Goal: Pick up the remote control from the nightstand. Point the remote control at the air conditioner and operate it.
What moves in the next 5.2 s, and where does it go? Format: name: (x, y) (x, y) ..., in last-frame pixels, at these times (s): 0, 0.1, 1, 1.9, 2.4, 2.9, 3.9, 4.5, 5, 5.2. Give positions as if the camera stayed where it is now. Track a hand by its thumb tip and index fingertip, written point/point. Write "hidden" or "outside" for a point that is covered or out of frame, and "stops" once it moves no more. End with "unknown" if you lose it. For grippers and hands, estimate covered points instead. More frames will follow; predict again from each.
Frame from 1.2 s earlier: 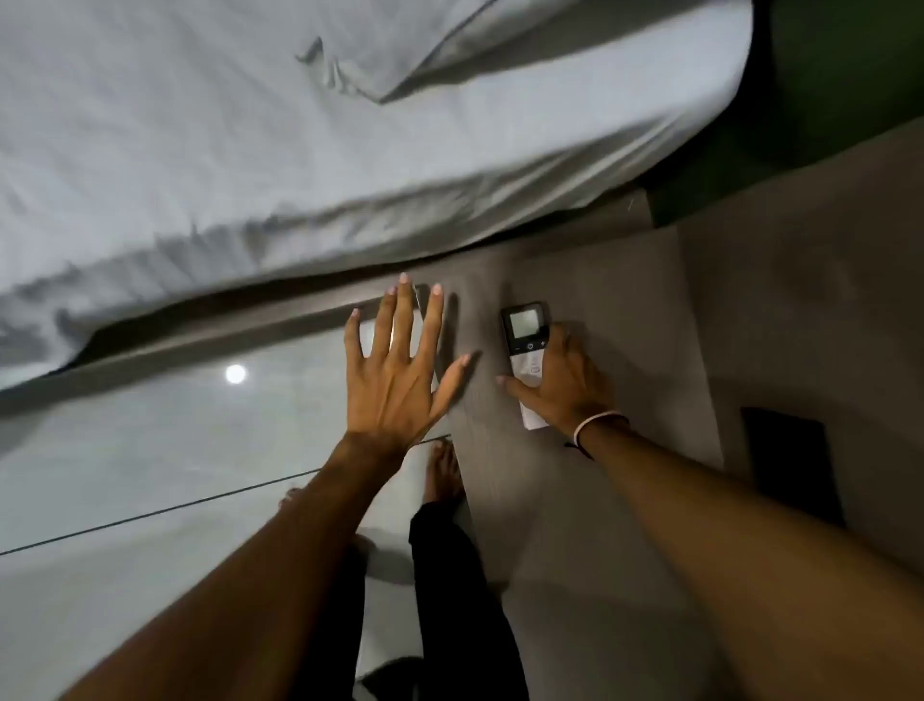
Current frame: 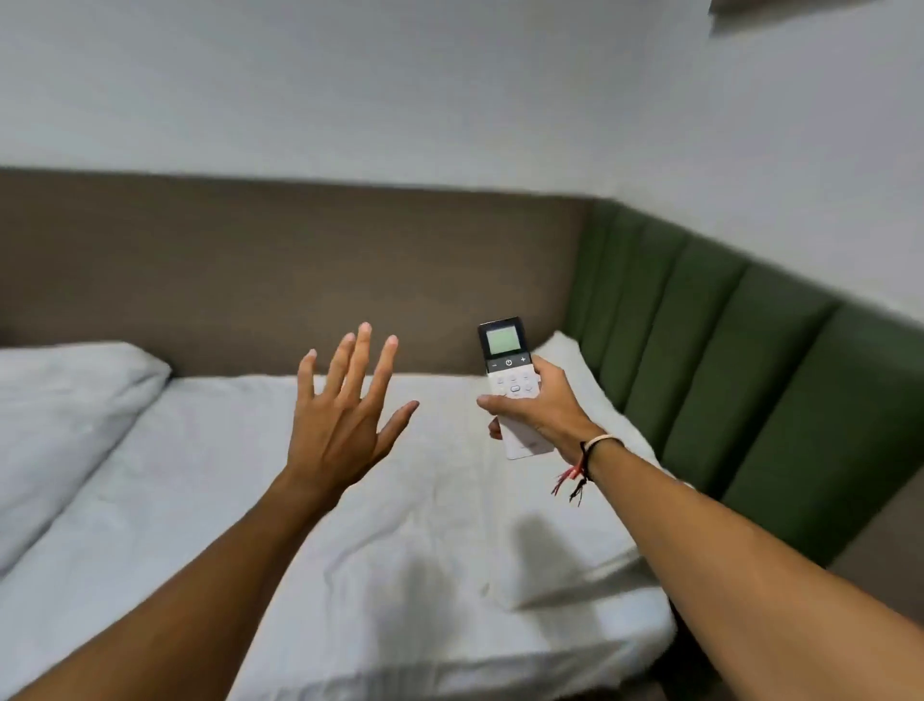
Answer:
black and white remote control: (514, 387) (486, 310) outside outside outside outside outside outside outside outside
left hand: (409, 398)/(381, 342) (364, 325)/(332, 261) outside unknown
right hand: (483, 409)/(502, 383) (448, 334)/(471, 309) outside outside outside outside outside outside outside outside

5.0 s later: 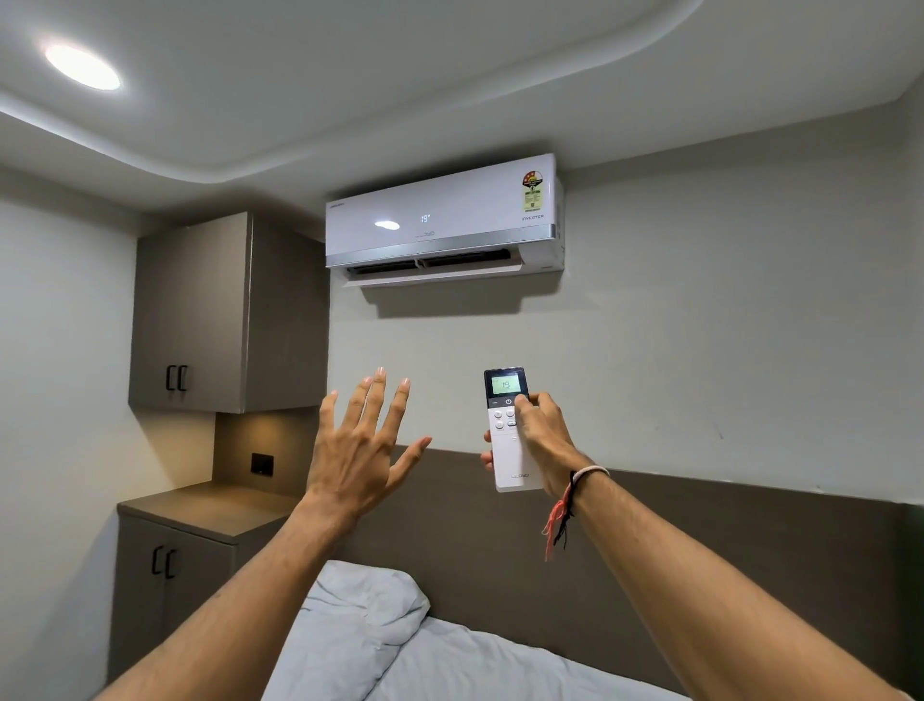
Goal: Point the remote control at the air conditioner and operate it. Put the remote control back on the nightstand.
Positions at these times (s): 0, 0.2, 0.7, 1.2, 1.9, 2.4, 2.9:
black and white remote control: (513, 429) (511, 430) (512, 423) (530, 429) (736, 552) outside outside
left hand: (426, 440)/(398, 393) (424, 439)/(396, 394) (420, 436)/(393, 391) (441, 440)/(414, 395) (630, 542)/(597, 491) outside outside
right hand: (518, 400)/(512, 408) (520, 400)/(512, 409) (473, 431)/(511, 402) (506, 435)/(541, 391) (703, 546)/(731, 516) outside outside

